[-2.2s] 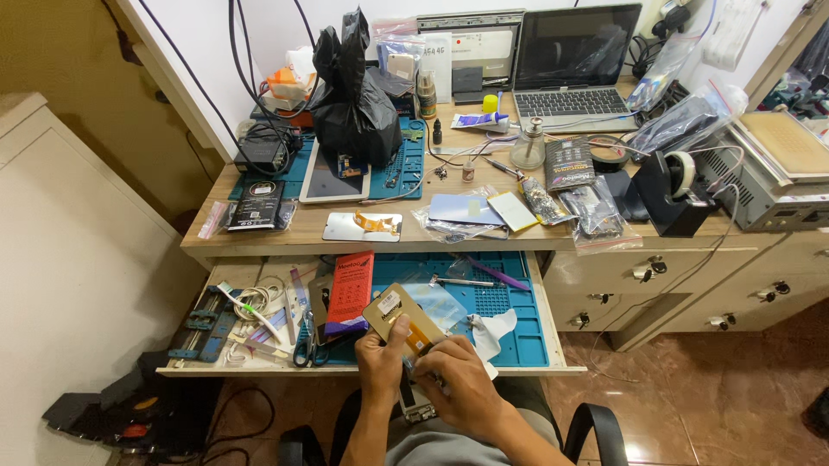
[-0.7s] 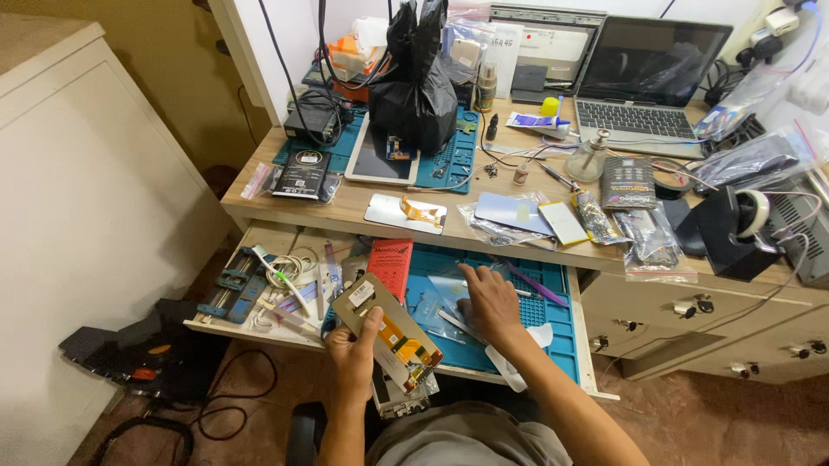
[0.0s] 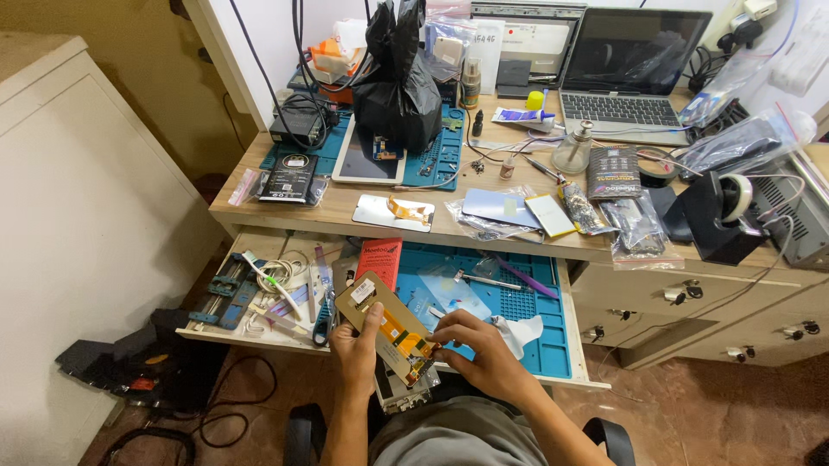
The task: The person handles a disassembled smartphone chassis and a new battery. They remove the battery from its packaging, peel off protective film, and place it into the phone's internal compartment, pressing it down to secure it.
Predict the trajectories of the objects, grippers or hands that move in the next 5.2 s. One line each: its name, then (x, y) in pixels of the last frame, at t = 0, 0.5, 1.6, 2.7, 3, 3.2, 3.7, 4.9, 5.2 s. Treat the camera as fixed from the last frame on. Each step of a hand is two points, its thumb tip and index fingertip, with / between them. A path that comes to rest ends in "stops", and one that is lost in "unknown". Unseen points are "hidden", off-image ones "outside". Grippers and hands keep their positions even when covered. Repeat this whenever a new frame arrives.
phone display panel with orange flex cable: (386, 326) (392, 330) (422, 338) (464, 316) (488, 313) (501, 309) (506, 314) (501, 326) (495, 325)
disassembled smartphone chassis: (398, 382) (403, 387) (416, 393) (420, 364) (421, 357) (424, 355) (423, 361) (438, 382) (440, 368)
left hand: (380, 308)/(385, 316) (387, 312)/(393, 315) (418, 319)/(421, 326) (403, 313)/(416, 325) (407, 315)/(406, 325) (406, 315)/(406, 326) (413, 313)/(404, 325) (431, 327)/(462, 327) (443, 333)/(449, 329)
right hand: (438, 350)/(427, 339) (432, 347)/(426, 346) (436, 334)/(447, 340) (475, 319)/(462, 315) (502, 315)/(498, 314) (518, 307)/(513, 303) (536, 310)/(496, 295) (529, 321)/(477, 308) (524, 327)/(480, 305)

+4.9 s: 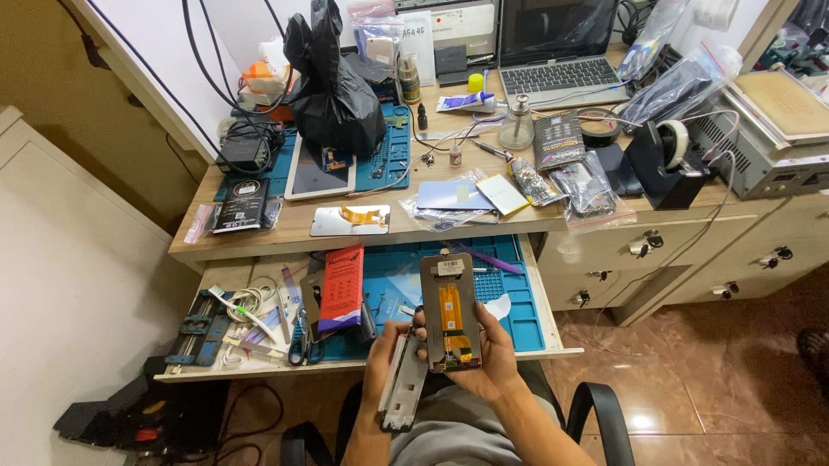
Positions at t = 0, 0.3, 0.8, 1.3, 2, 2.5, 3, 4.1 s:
phone display panel with orange flex cable: (451, 312) (447, 312) (463, 312) (441, 328) (431, 317) (413, 298) (406, 306) (418, 303)
disassembled smartphone chassis: (404, 378) (403, 363) (388, 344) (373, 342) (369, 349) (371, 350) (378, 354) (377, 334)
left hand: (389, 325)/(421, 319) (401, 329)/(408, 324) (358, 323)/(372, 293) (340, 328)/(339, 291) (353, 343)/(347, 314) (367, 347)/(353, 313) (392, 341)/(388, 313) (357, 329)/(340, 293)
right hand: (477, 302)/(426, 298) (474, 308)/(431, 295) (471, 332)/(453, 287) (450, 363)/(443, 311) (436, 347)/(434, 296) (421, 334)/(419, 283) (410, 335)/(407, 288) (418, 337)/(424, 284)

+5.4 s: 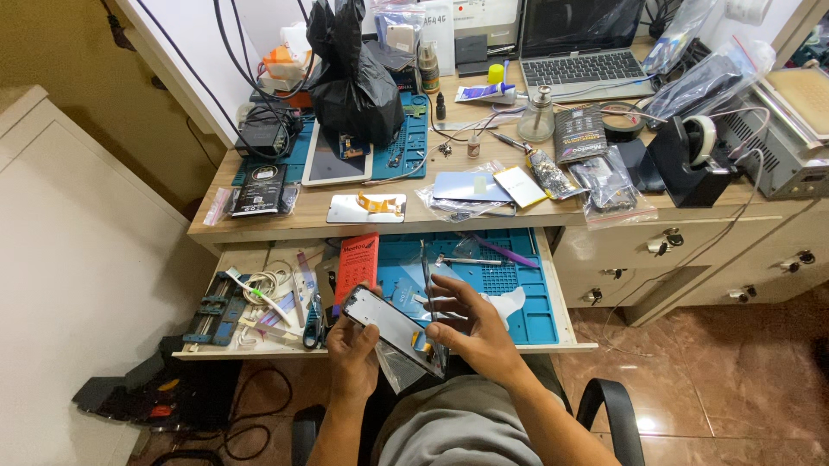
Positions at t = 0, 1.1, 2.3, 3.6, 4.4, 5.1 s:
phone display panel with orange flex cable: (429, 298) (415, 315) (411, 316) (399, 325) (400, 335) (393, 313)
left hand: (374, 327)/(365, 288) (376, 326)/(365, 286) (385, 328)/(375, 291) (398, 330)/(394, 304) (398, 335)/(397, 316) (354, 295)/(375, 272)
right hand: (427, 328)/(432, 278) (418, 344)/(415, 298) (417, 345)/(415, 297) (412, 358)/(402, 317) (408, 364)/(394, 319) (430, 359)/(417, 318)

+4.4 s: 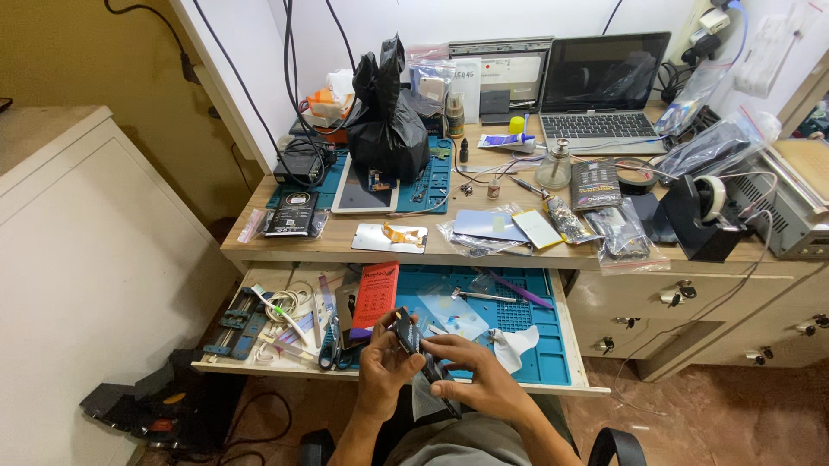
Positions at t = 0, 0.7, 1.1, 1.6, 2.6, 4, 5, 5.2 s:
phone display panel with orange flex cable: (422, 357) (417, 335) (422, 337) (431, 331) (439, 333) hidden hidden hidden
disassembled smartphone chassis: (417, 361) (414, 339) (420, 341) (430, 333) (439, 333) (428, 355) (446, 376) (446, 377)
left hand: (420, 357)/(419, 339) (381, 315)/(400, 297) (390, 314)/(410, 299) (410, 313)/(414, 305) (409, 330)/(390, 308) (399, 343)/(431, 325) (425, 357)/(454, 345) (428, 356)/(464, 352)
right hand: (430, 384)/(418, 341) (452, 381)/(440, 341) (453, 377)/(445, 351) (456, 364)/(444, 341) (485, 341)/(465, 332) (477, 362)/(473, 354) (466, 347)/(460, 333) (462, 351)/(457, 337)

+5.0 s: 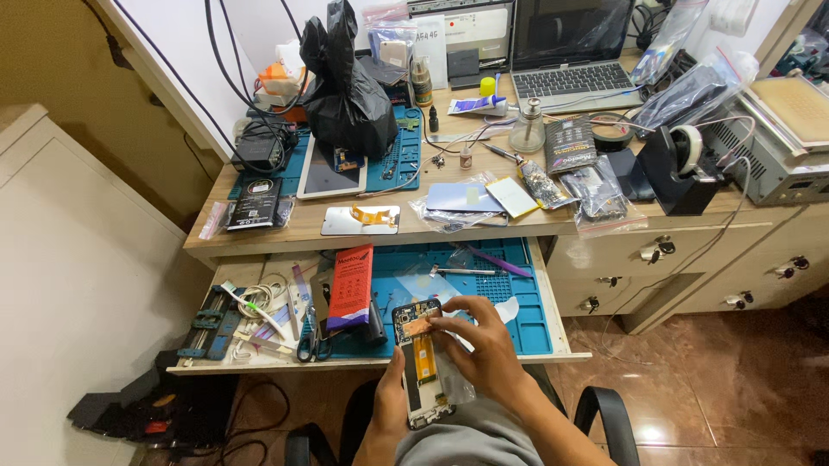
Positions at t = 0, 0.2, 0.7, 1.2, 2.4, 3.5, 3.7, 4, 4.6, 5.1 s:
disassembled smartphone chassis: (424, 362) (422, 364) (427, 363) (445, 362) (434, 325) (439, 330) (440, 330) stops
left hand: (399, 346)/(431, 329) (402, 345)/(441, 335) (404, 343)/(441, 331) (425, 343)/(456, 336) (415, 302)/(446, 293) (421, 304)/(450, 302) (426, 308)/(451, 305) (427, 305)/(451, 308) (441, 324)/(453, 308) (440, 322)/(451, 311)
right hand: (438, 334)/(430, 321) (434, 338)/(427, 325) (440, 347)/(446, 349) (451, 345)/(452, 346) (442, 303)/(432, 291) (444, 312)/(436, 310) (448, 312)/(439, 297) (451, 320)/(449, 325) (446, 313)/(446, 302) (446, 311)/(450, 308)

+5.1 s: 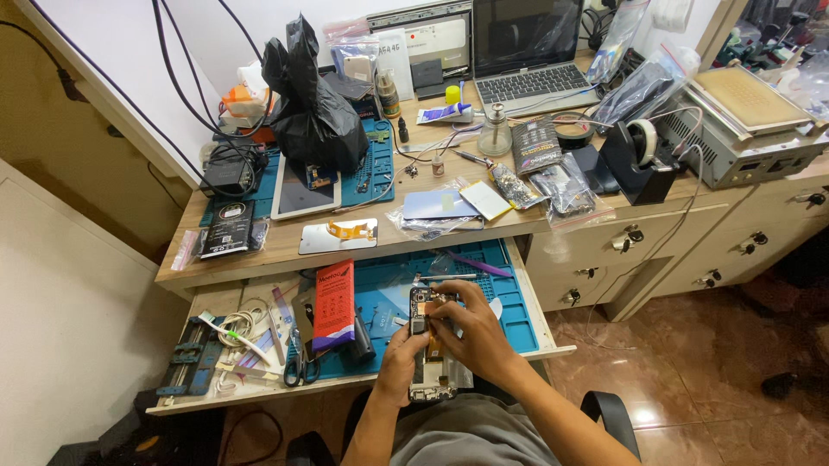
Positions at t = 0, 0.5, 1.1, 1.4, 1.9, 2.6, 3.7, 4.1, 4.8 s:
disassembled smartphone chassis: (431, 343) (432, 346) (440, 354) (440, 354) (440, 355) (438, 357) (435, 421) (437, 434) (439, 434)
left hand: (426, 331)/(436, 320) (419, 333)/(432, 327) (430, 340)/(449, 329) (432, 342)/(449, 329) (428, 340)/(446, 331) (432, 343)/(448, 329) (409, 396)/(441, 384) (410, 406)/(444, 394) (414, 406)/(458, 407)
right hand: (431, 320)/(434, 316) (430, 323)/(432, 316) (439, 325)/(429, 307) (439, 327)/(432, 317) (439, 331)/(429, 313) (435, 330)/(430, 317) (433, 382)/(429, 358) (434, 393)/(429, 370) (428, 406)/(419, 383)

